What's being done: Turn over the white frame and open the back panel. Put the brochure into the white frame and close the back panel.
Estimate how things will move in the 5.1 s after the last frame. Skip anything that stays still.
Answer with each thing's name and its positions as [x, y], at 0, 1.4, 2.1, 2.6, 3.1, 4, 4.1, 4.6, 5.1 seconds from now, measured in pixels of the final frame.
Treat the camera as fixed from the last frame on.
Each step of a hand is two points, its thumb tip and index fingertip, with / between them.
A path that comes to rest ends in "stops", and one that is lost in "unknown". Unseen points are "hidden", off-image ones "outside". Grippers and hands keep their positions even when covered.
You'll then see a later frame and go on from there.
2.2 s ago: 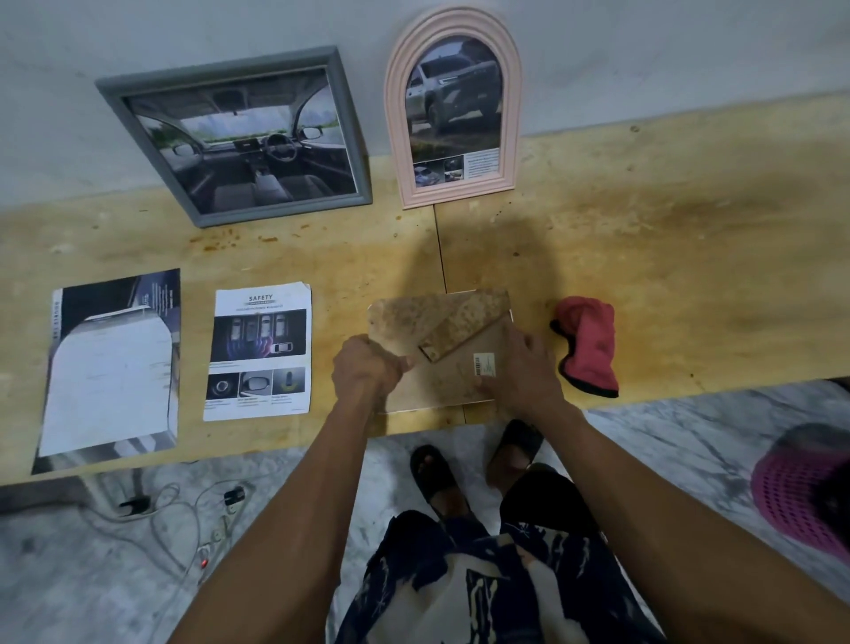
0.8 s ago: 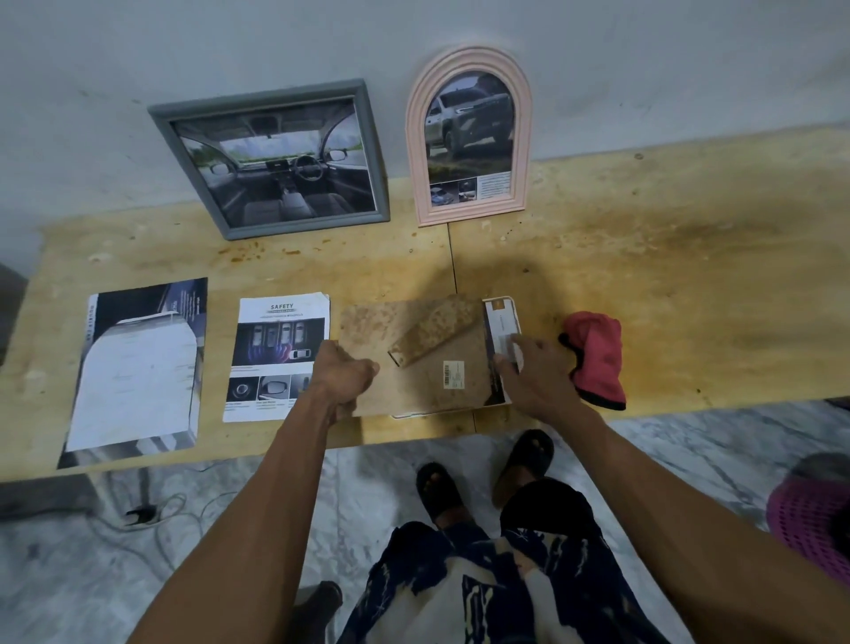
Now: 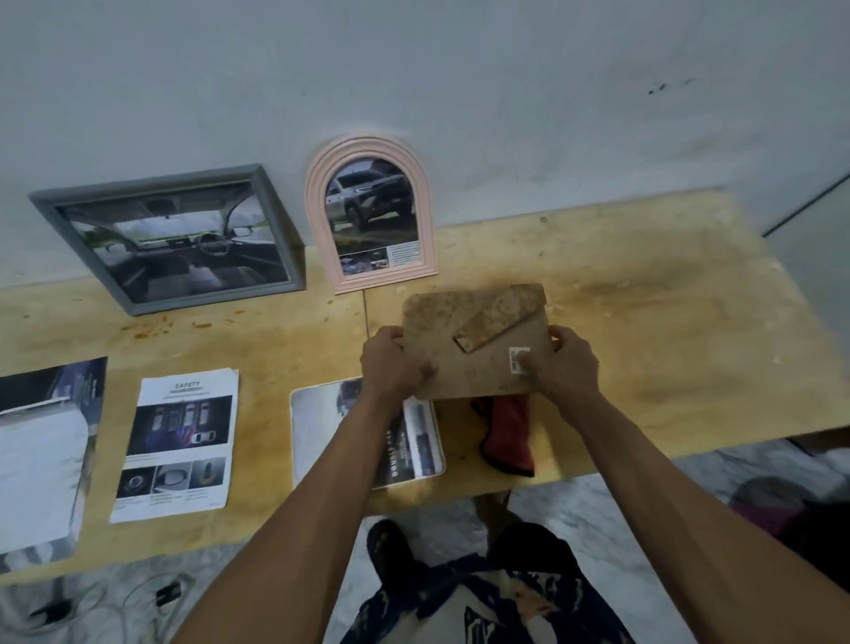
brown back panel with stand: [475, 341] [517, 312] stops
Double Cab car brochure: [367, 434] [367, 434] [367, 434] [367, 434] [338, 432] [313, 467] [308, 477] [287, 514] [152, 547]
left hand: [439, 359]/[406, 334] [420, 349]/[399, 334] [311, 417]/[292, 397] [304, 403]/[299, 400] [311, 423]/[289, 417] [282, 422]/[263, 447] [278, 426]/[254, 453] [268, 514]/[255, 520] [128, 536]/[112, 534]
right hand: [517, 350]/[550, 326] [493, 343]/[499, 319] [405, 450]/[410, 404] [405, 448]/[411, 407] [404, 449]/[412, 405] [348, 390]/[351, 365] [343, 391]/[346, 383] [354, 438]/[353, 438] [245, 507]/[239, 498]

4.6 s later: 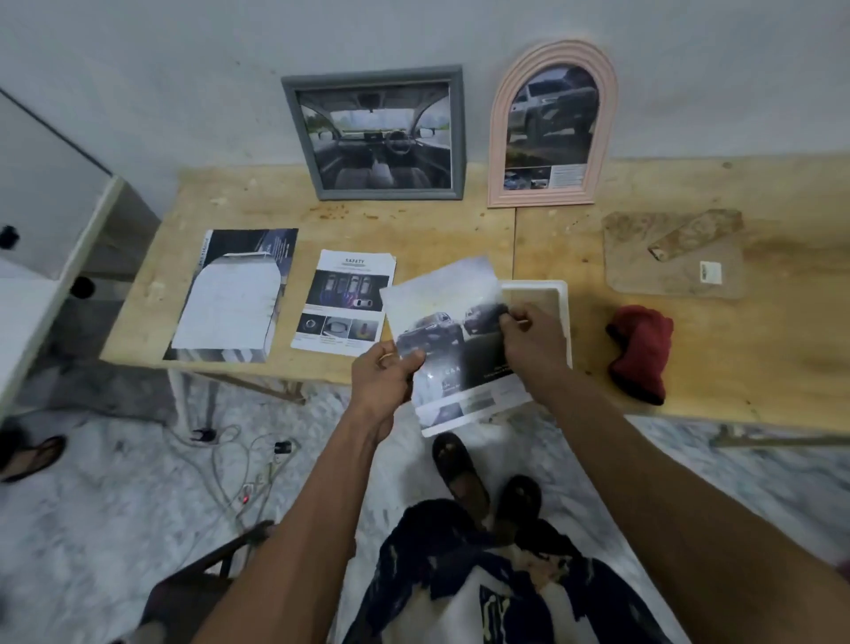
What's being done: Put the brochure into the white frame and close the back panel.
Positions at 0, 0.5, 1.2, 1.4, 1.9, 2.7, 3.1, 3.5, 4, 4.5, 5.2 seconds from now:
Double Cab car brochure: [456, 345] [359, 348] [220, 302] [226, 301] stops
Safety brochure with yellow truck on reverse: [345, 301] [345, 301] [345, 301] [345, 301] [345, 301] [341, 301] [348, 310] [352, 303] [389, 360] [512, 331] [512, 327]
left hand: [425, 357]/[414, 358] [320, 345]/[309, 341] [187, 299]/[181, 288] [194, 298]/[185, 286] [200, 300]/[188, 285] [315, 297]/[304, 293] [323, 310]/[312, 304] [329, 319]/[325, 313] [355, 379]/[350, 371] [457, 346]/[451, 335] [465, 335]/[446, 320]
right hand: [507, 314]/[503, 317] [405, 348]/[400, 342] [251, 298]/[255, 293] [257, 299]/[258, 289] [269, 292]/[273, 292] [367, 302]/[388, 295] [380, 303]/[385, 303] [407, 295]/[429, 301] [434, 382]/[456, 359] [568, 341]/[577, 318] [565, 331]/[577, 315]

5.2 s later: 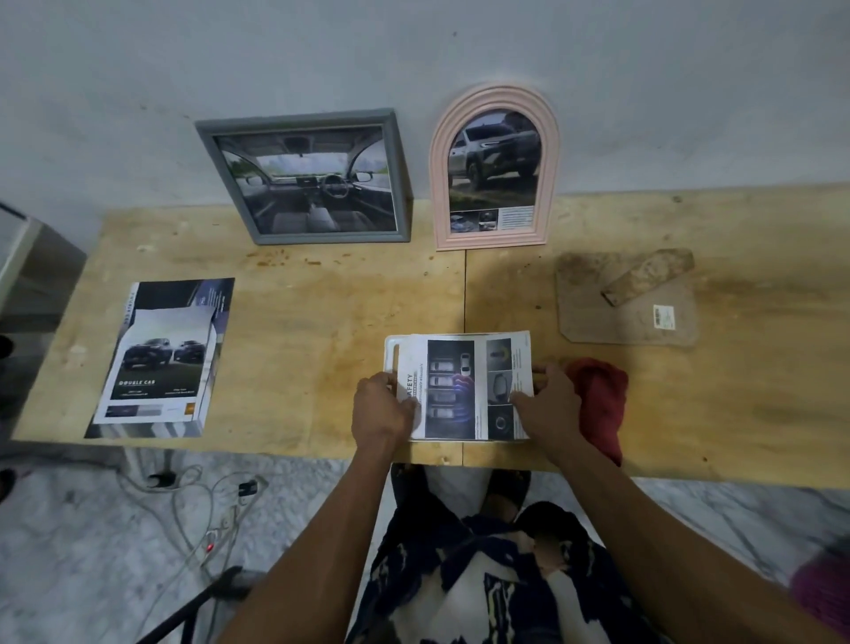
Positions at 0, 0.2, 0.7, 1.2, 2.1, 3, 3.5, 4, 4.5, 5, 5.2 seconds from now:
brown back panel with stand: [626, 297] [626, 297] [626, 297] [626, 297] [626, 297] [622, 301] [610, 302] [569, 315] [483, 382] [489, 389] [494, 389]
Safety brochure with yellow truck on reverse: [464, 386] [455, 385] [444, 383] [442, 381] [413, 380] [369, 376] stops
left hand: [413, 399]/[394, 381] [414, 394]/[383, 373] [410, 397]/[384, 367] [416, 394]/[393, 356] [412, 394]/[393, 352] [593, 299]/[562, 300] [607, 273]/[575, 285] [545, 304]/[507, 296] [440, 378]/[420, 374] [388, 390]/[385, 386] [389, 390]/[384, 385]
right hand: [516, 393]/[529, 373] [511, 394]/[525, 374] [507, 397]/[519, 362] [484, 399]/[508, 355] [476, 407]/[508, 364] [685, 307]/[700, 299] [685, 281]/[699, 290] [621, 277]/[651, 293] [508, 360]/[558, 352] stops

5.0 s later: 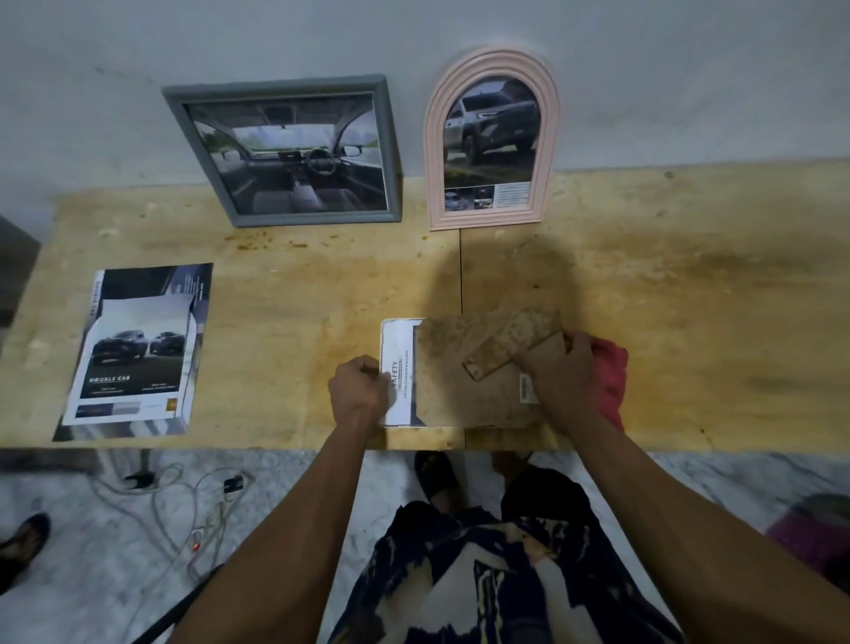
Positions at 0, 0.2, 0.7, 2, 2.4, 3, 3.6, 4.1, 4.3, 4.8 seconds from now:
brown back panel with stand: [489, 370] [493, 371] [469, 372] [449, 371] [449, 371] [450, 371] [449, 371] [457, 353] [454, 335] hidden
white picture frame: [450, 372] [450, 372] [450, 372] [450, 372] [450, 372] [450, 372] [449, 373] [458, 355] [457, 338] [463, 287]
Safety brochure with yellow truck on reverse: [402, 372] [402, 372] [402, 372] hidden hidden hidden hidden hidden hidden [460, 292]
left hand: [387, 376]/[383, 371] [387, 376]/[382, 370] [387, 377]/[382, 368] [450, 401]/[423, 341] [437, 412]/[421, 340] [412, 418]/[405, 348] [406, 376]/[395, 377] [397, 355]/[386, 356] [395, 331]/[383, 339] [388, 290]/[403, 298]
right hand: [507, 344]/[558, 332] [507, 341]/[559, 332] [493, 349]/[541, 341] [466, 380]/[490, 332] [480, 408]/[492, 337] [489, 412]/[488, 350] [485, 400]/[487, 350] [450, 408]/[448, 369] [454, 373]/[445, 353] [532, 264]/[520, 260]

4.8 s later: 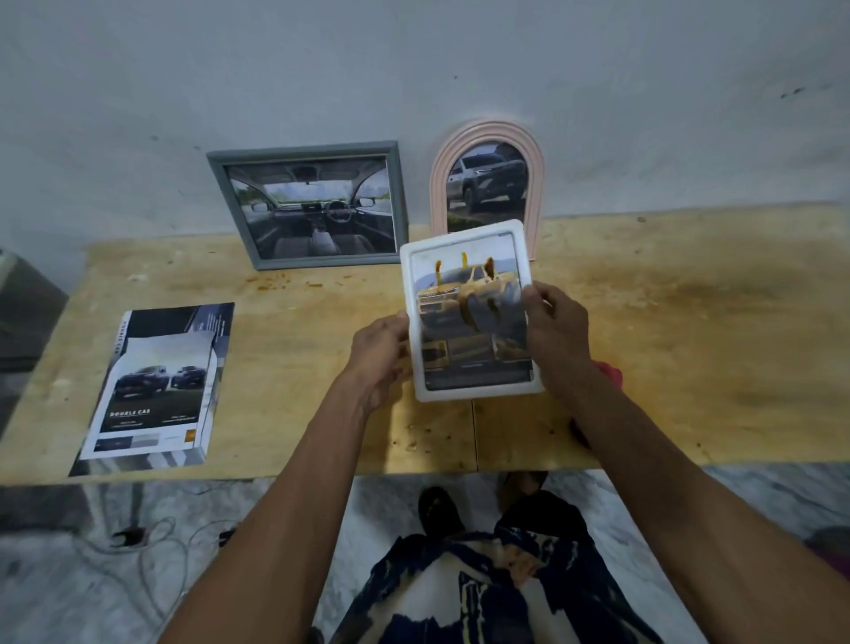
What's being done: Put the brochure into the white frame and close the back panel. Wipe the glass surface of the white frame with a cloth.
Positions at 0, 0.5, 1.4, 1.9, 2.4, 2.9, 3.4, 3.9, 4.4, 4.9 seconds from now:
white picture frame: [471, 312] [471, 360] [478, 378] stops
Safety brochure with yellow truck on reverse: [471, 312] [471, 360] [478, 378] stops
red cloth with black trim: [607, 385] [607, 385] [607, 385] [620, 395] [598, 382] [566, 342] [512, 331] [506, 327] [480, 330] [447, 342]
left hand: [405, 315]/[418, 323] [420, 370]/[427, 361] [433, 391]/[431, 384] [434, 387]/[434, 380] [433, 388]/[435, 384] [429, 368]/[416, 361] [426, 370]/[417, 353] stops
right hand: [532, 288]/[521, 287] [516, 347]/[514, 334] [525, 375]/[519, 381] [562, 370]/[568, 350] [585, 394]/[587, 362] [573, 323]/[571, 327] [515, 332]/[517, 321] [504, 349]/[498, 339] [480, 352]/[472, 330] [445, 347]/[438, 336]

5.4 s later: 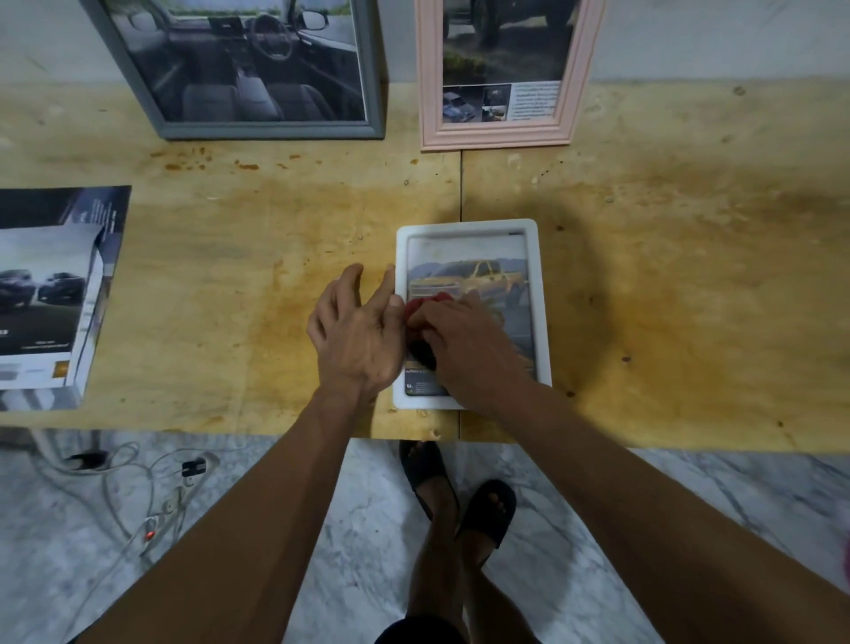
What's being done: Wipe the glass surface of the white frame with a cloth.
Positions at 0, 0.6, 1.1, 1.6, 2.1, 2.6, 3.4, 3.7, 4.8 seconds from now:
red cloth with black trim: [425, 323] [430, 386] [491, 353] [475, 252] [444, 330] [494, 372] [489, 315] [491, 361] [492, 250]
right hand: [429, 330]/[412, 323] [433, 379]/[414, 381] [515, 330]/[488, 333] [488, 286]/[482, 235] [464, 348]/[444, 329] [505, 344]/[482, 340] [507, 324]/[498, 309] [511, 360]/[500, 356] [508, 286]/[510, 244]

